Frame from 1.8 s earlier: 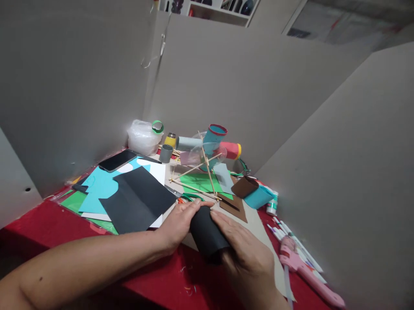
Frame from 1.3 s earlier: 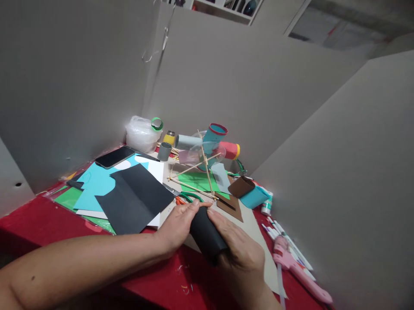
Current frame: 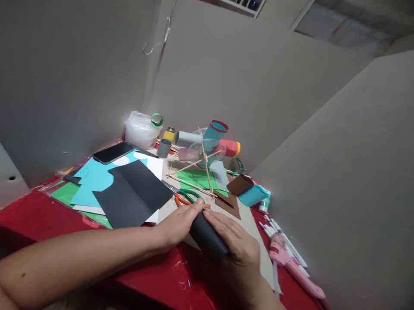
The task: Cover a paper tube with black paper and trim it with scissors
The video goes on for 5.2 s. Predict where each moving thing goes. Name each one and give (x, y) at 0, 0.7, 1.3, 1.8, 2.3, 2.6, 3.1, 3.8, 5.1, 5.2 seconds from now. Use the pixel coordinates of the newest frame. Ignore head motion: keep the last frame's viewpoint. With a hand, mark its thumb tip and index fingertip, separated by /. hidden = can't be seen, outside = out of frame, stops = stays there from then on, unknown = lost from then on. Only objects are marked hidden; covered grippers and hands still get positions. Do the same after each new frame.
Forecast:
black paper-covered tube: (209, 236) (210, 233) (207, 234) (206, 233) (202, 213) (195, 208) (189, 224) (196, 236) (185, 223) (186, 224)
small red-handled scissors: (226, 226) (226, 226) (226, 226) (226, 226) (226, 226) (226, 226) (237, 227) (292, 217) (266, 223) (256, 224)
left hand: (204, 196)/(212, 206) (200, 193)/(212, 201) (202, 196)/(213, 205) (201, 195)/(211, 205) (198, 192)/(198, 198) (191, 186)/(196, 195) (199, 195)/(210, 209) (213, 203)/(220, 215) (195, 195)/(206, 212) (195, 195)/(205, 212)
right hand: (216, 230)/(202, 215) (218, 228)/(203, 214) (219, 230)/(205, 215) (219, 231)/(203, 216) (225, 211)/(216, 204) (220, 224)/(226, 230) (227, 237)/(235, 242) (246, 231)/(242, 240) (214, 239)/(230, 242) (211, 240)/(226, 244)

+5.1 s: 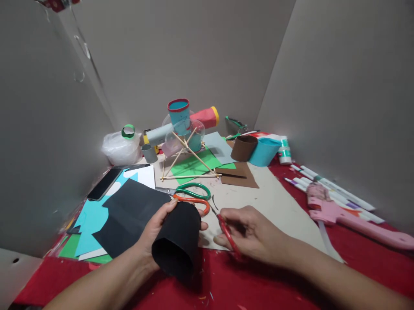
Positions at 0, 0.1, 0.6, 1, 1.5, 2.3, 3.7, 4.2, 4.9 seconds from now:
black paper-covered tube: (177, 239) (177, 239) (179, 245) (181, 244) (180, 246) (178, 244) (182, 247) (184, 250) (188, 259)
small red-handled scissors: (224, 227) (223, 226) (226, 228) (228, 227) (230, 227) (232, 228) (227, 227) (227, 231) (230, 236)
left hand: (178, 200)/(197, 213) (179, 201)/(197, 213) (182, 205)/(199, 216) (184, 205)/(201, 217) (182, 207)/(201, 220) (183, 208)/(196, 216) (188, 206)/(199, 220) (193, 206)/(206, 224) (200, 209)/(208, 228)
right hand: (212, 244)/(235, 238) (214, 244)/(233, 241) (214, 242)/(231, 243) (218, 239)/(229, 243) (223, 240)/(233, 244) (224, 235)/(242, 245) (221, 234)/(242, 249) (225, 244)/(241, 248) (237, 247)/(253, 250)

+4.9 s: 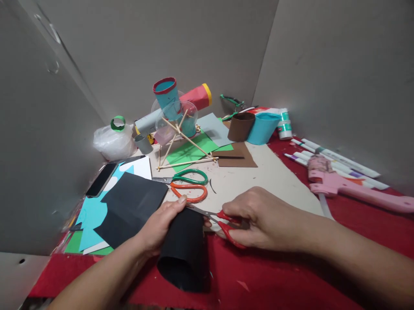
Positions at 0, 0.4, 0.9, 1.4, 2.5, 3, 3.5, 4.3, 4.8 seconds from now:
black paper-covered tube: (182, 247) (180, 245) (177, 225) (175, 225) (181, 234) (179, 230) (199, 219) (197, 218) (170, 226)
small red-handled scissors: (220, 222) (220, 221) (221, 210) (223, 213) (221, 217) (220, 211) (235, 216) (248, 225) (222, 212)
left hand: (191, 196)/(203, 214) (188, 194)/(206, 219) (176, 187)/(193, 198) (181, 194)/(192, 197) (191, 200)/(198, 208) (185, 196)/(192, 202) (183, 193)/(194, 195) (180, 193)/(191, 194) (169, 194)/(182, 200)
right hand: (234, 229)/(249, 230) (234, 227)/(249, 229) (230, 215)/(249, 222) (228, 222)/(247, 224) (230, 223)/(251, 227) (225, 218)/(247, 224) (222, 220)/(253, 230) (222, 226)/(254, 236) (216, 222)/(239, 222)

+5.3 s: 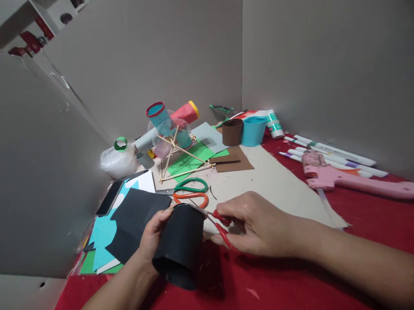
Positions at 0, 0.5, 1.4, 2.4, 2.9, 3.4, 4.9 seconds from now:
small red-handled scissors: (215, 222) (215, 224) (217, 223) (219, 229) stops
left hand: (171, 211)/(184, 214) (173, 208)/(194, 223) (173, 210)/(185, 207) (176, 211)/(193, 216) stops
right hand: (216, 235)/(235, 234) (220, 235)/(240, 234) (228, 231)/(246, 236) (223, 237)/(246, 240) (224, 240)/(248, 239) (227, 242)/(248, 240) (229, 236)/(248, 235)

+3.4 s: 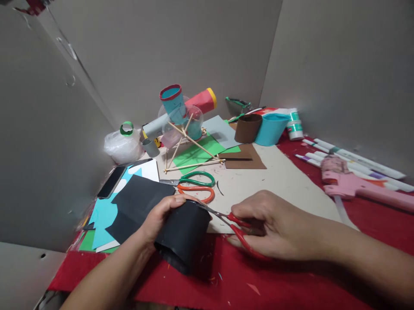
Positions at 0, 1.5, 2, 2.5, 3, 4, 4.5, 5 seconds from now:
black paper-covered tube: (183, 236) (183, 237) (181, 237) (180, 238) (186, 243) (187, 248) stops
small red-handled scissors: (230, 224) (228, 223) (222, 219) (228, 217) (224, 224) (226, 226) stops
left hand: (186, 201)/(202, 205) (188, 198)/(204, 207) (180, 190)/(211, 222) (182, 192)/(202, 212) (185, 195)/(200, 211) (188, 195)/(209, 218) stops
right hand: (235, 236)/(260, 237) (238, 231)/(260, 233) (233, 227)/(249, 236) (228, 226)/(254, 231) (229, 235)/(254, 235) (236, 235)/(259, 235) (236, 235)/(256, 235) (241, 236)/(259, 241)

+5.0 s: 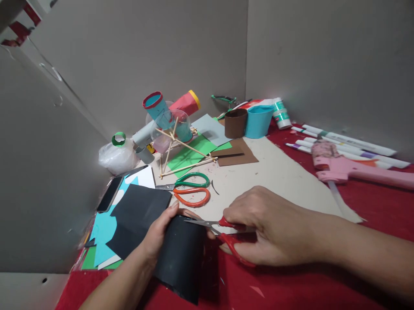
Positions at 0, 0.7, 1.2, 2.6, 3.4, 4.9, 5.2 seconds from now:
black paper-covered tube: (180, 257) (179, 258) (181, 259) (199, 211) (195, 199) (221, 191) (221, 191)
small red-handled scissors: (221, 230) (222, 230) (221, 231) (241, 214) (215, 225) stops
left hand: (180, 201)/(202, 226) (181, 202)/(201, 227) (185, 201)/(206, 231) (172, 193)/(197, 202) (172, 192)/(201, 207) (173, 189)/(195, 199) (174, 189)/(195, 200)
right hand: (236, 238)/(254, 241) (238, 236)/(258, 240) (236, 237)/(254, 241) (233, 212)/(242, 215) (209, 207)/(203, 211) (208, 182)/(202, 173) (207, 182)/(202, 173)

